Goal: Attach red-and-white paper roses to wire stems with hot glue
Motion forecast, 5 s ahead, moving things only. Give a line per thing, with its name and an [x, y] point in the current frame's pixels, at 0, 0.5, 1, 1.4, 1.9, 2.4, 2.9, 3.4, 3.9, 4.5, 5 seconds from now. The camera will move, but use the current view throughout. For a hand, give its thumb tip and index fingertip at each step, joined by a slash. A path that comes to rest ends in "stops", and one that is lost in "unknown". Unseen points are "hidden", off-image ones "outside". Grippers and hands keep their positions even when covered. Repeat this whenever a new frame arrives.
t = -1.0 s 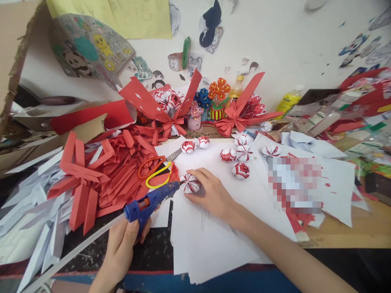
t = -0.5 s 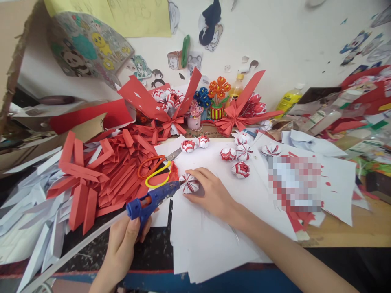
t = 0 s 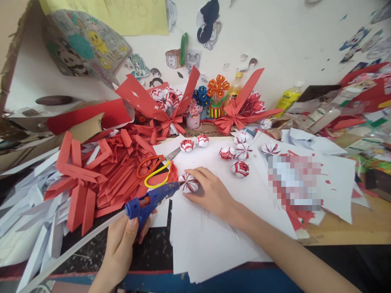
blue hot glue gun: [148, 203] [149, 204] [150, 203] [149, 202] [160, 201] [168, 192] [164, 200] stops
red-and-white paper rose: [188, 182] [189, 182] [190, 180] [189, 180] [199, 174] [203, 172] [210, 165] [212, 162] [212, 161] [209, 163] [203, 165]
thin wire stem: hidden hidden hidden hidden hidden hidden hidden hidden hidden [202, 170] [203, 146]
left hand: [136, 215]/[152, 210] [137, 215]/[151, 212] [138, 215]/[149, 218] [136, 212]/[148, 217] [144, 216]/[149, 198] [160, 203]/[159, 189] [209, 221]/[208, 218] [214, 199]/[212, 201] [216, 200]/[210, 203] [194, 153]/[193, 157] [202, 129]/[198, 134]
right hand: [186, 194]/[184, 173] [187, 193]/[184, 172] [188, 191]/[186, 170] [187, 192]/[185, 172] [194, 181]/[197, 164] [197, 178]/[201, 160] [204, 171]/[209, 153] [207, 168]/[212, 151] [208, 168]/[213, 150] [203, 172]/[208, 154] [198, 174]/[202, 156]

